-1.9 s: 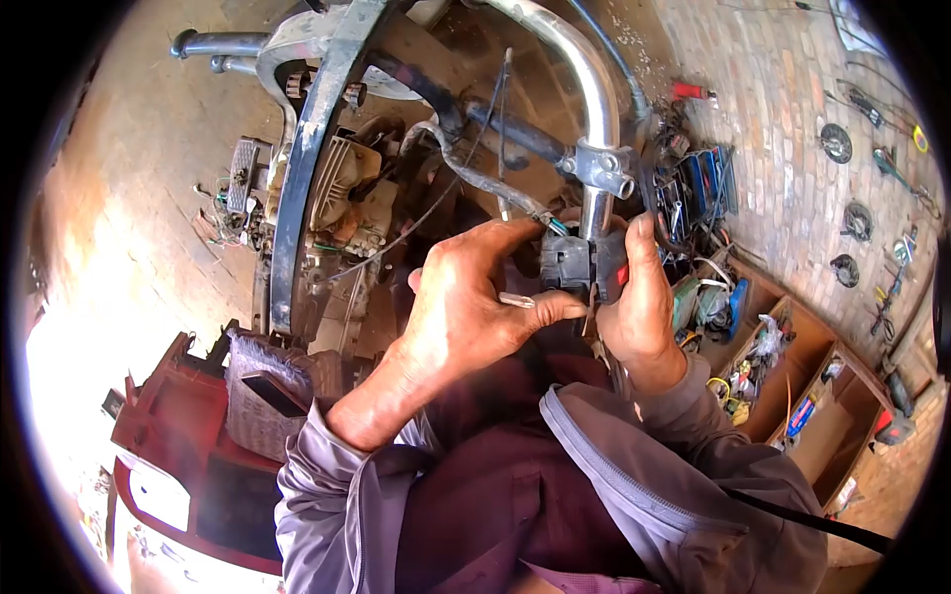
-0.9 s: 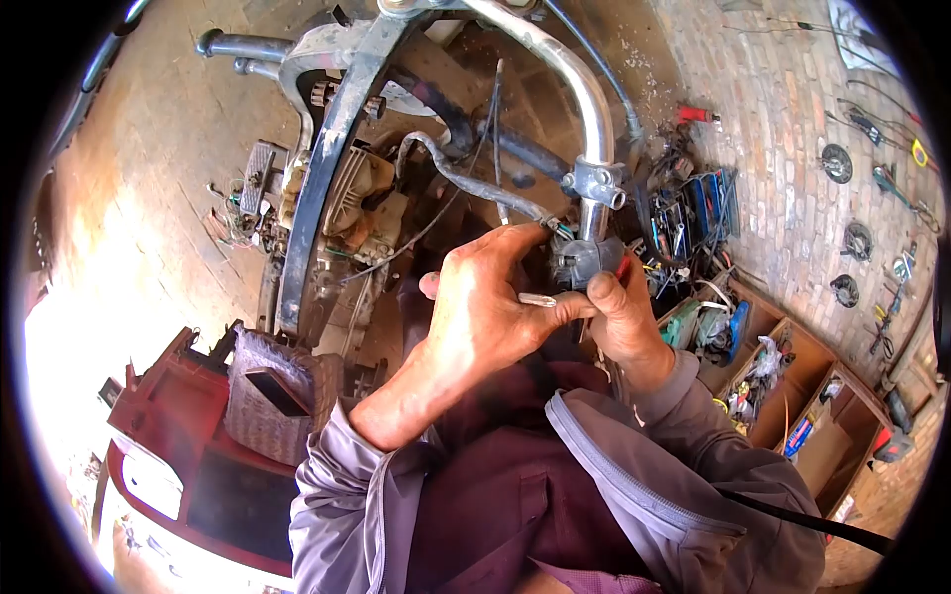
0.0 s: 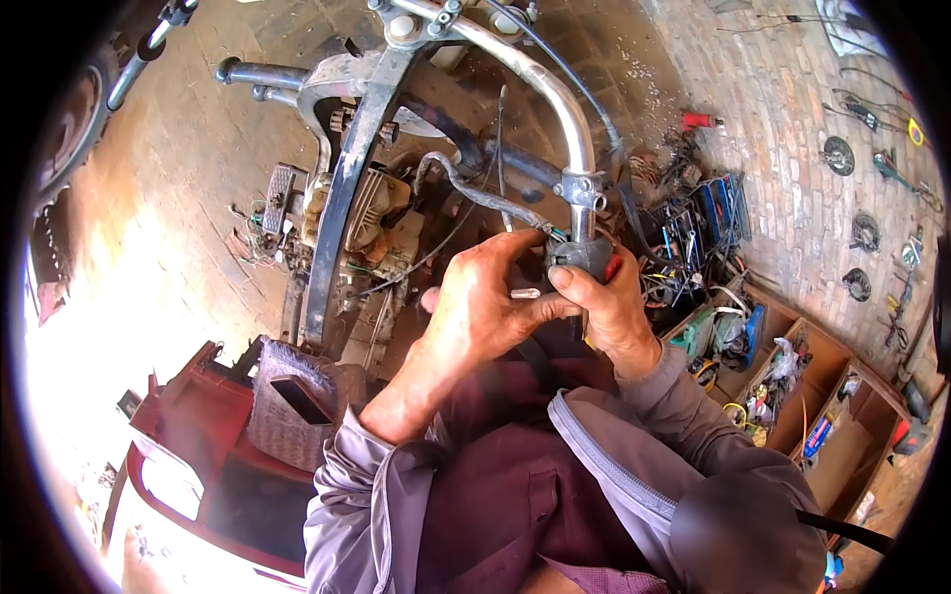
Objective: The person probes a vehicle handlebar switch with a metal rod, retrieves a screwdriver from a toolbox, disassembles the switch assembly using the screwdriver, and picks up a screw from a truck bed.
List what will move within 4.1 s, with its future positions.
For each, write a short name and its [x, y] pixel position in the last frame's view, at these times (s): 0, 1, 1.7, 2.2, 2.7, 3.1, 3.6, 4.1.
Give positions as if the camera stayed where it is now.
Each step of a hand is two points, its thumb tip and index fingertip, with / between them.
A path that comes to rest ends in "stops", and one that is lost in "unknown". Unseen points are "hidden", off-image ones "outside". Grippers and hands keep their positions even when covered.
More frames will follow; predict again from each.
screwdriver with red and black handle: [525, 294] [436, 299] [453, 353] [453, 350] [440, 345] [417, 328] [412, 301] [412, 302]
left hand: [576, 307]/[543, 241] [448, 340]/[448, 315] [417, 413]/[432, 360] [406, 407]/[427, 360] [398, 397]/[419, 351] [362, 371]/[387, 315] [341, 340]/[356, 292] [344, 338]/[362, 296]
right hand: [559, 269]/[562, 253] [559, 272]/[554, 248] [576, 271]/[559, 249] [578, 275]/[553, 245] [577, 274]/[553, 245] stops

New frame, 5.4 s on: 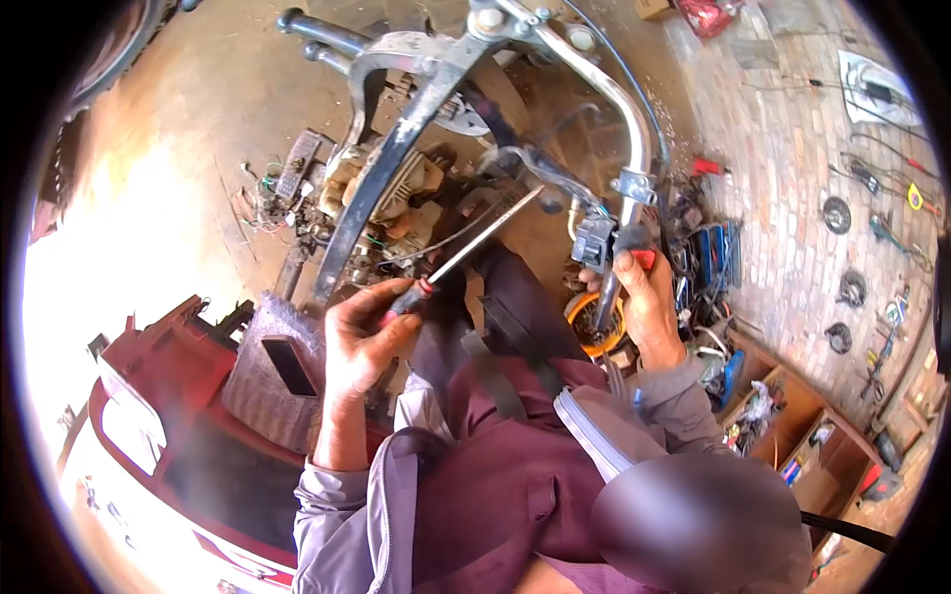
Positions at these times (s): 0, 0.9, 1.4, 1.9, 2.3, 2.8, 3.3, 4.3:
screwdriver with red and black handle: [453, 261] [464, 329] [473, 409] [442, 513] [450, 523] [449, 568] outside outside
left hand: [414, 321]/[408, 282] [467, 382]/[455, 356] [480, 447]/[476, 429] [458, 533]/[449, 519] [479, 533]/[462, 523] [483, 566]/[460, 563] outside outside
right hand: [621, 256]/[608, 242] [624, 311]/[606, 276] [567, 394]/[568, 374] [461, 503]/[451, 479] [456, 535]/[440, 517] [455, 583]/[449, 573] outside outside

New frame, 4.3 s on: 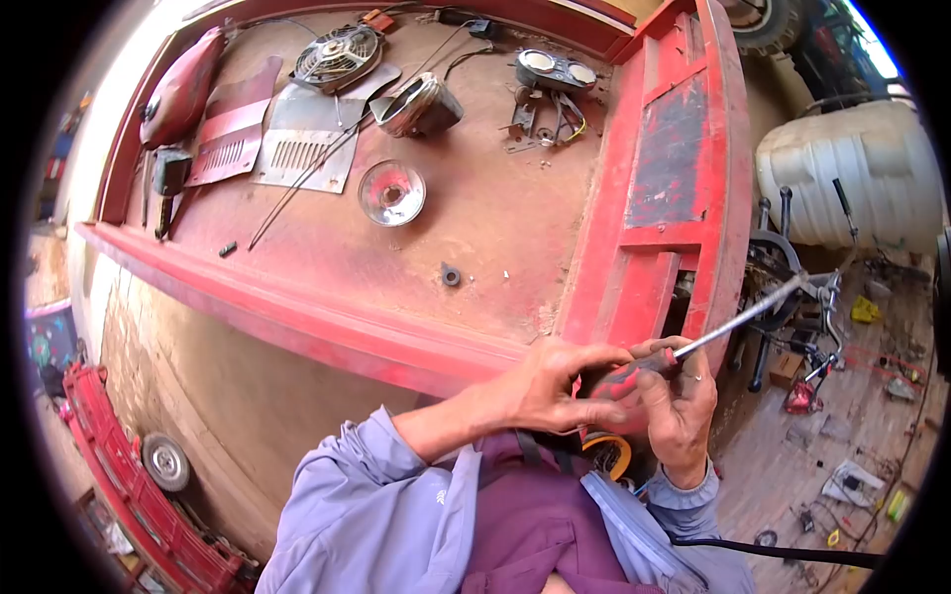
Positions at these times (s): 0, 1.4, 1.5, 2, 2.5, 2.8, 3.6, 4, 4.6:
screwdriver with red and black handle: [688, 349] hidden hidden hidden hidden hidden hidden hidden [571, 109]
twin-dial gauge cluster: [556, 71] [553, 65] [553, 66] [535, 99] [505, 136] stops
left hand: [617, 412]/[629, 360] [512, 280]/[503, 273] [513, 279]/[504, 272] [517, 284]/[509, 275] [513, 281]/[509, 274] [510, 283]/[507, 276] [508, 280]/[504, 274] stops
right hand: [637, 371]/[654, 348] [590, 56]/[591, 51] [589, 58]/[590, 53] [597, 99]/[593, 100] [594, 147]/[601, 150] [613, 121]/[621, 125] [608, 129]/[617, 132] [596, 142]/[604, 143] [572, 133]/[583, 130]

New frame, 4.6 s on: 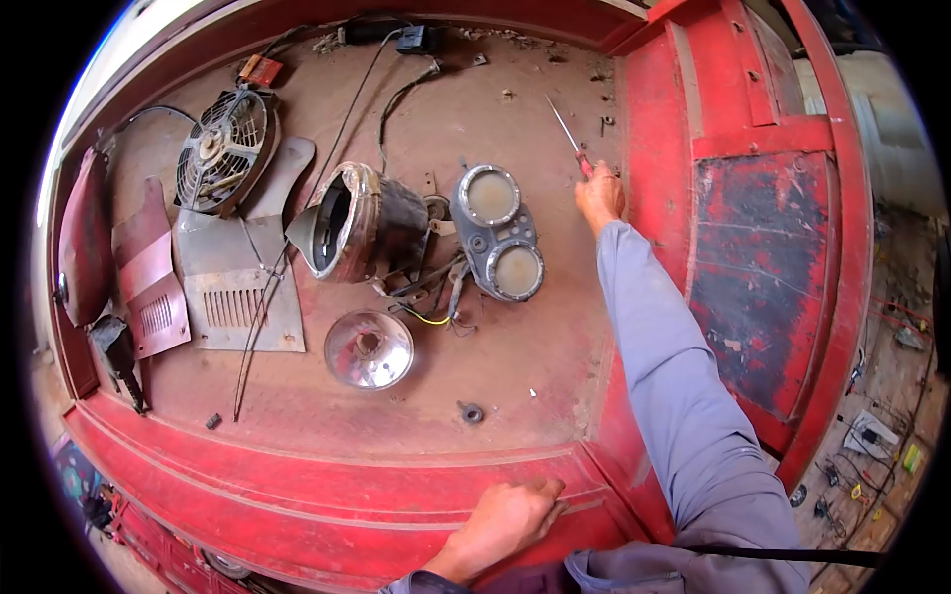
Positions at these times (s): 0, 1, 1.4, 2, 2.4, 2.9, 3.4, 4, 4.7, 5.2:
screwdriver with red and black handle: [574, 144] [675, 379] [665, 500] [638, 546] [619, 548] [795, 536] hidden hidden [911, 460] [912, 460]
small metal screw: hidden [569, 457] [564, 541] [594, 560] [603, 563] [589, 544] hidden hidden hidden hidden
left hand: [561, 508]/[554, 488] [529, 498]/[517, 473] [569, 545]/[553, 537] [589, 552]/[586, 547] [596, 559]/[591, 553] [580, 548]/[576, 541] [582, 546]/[573, 551] [602, 544]/[584, 542] [593, 533]/[592, 537] [585, 527]/[589, 529]
right hand: [581, 183]/[594, 173] [594, 464]/[606, 446] [575, 553]/[591, 544] [606, 577]/[616, 565] [619, 574]/[631, 562] [718, 543]/[730, 526] [862, 462]/[867, 468] [867, 447]/[866, 451] [862, 448]/[864, 451] [857, 450]/[858, 452]

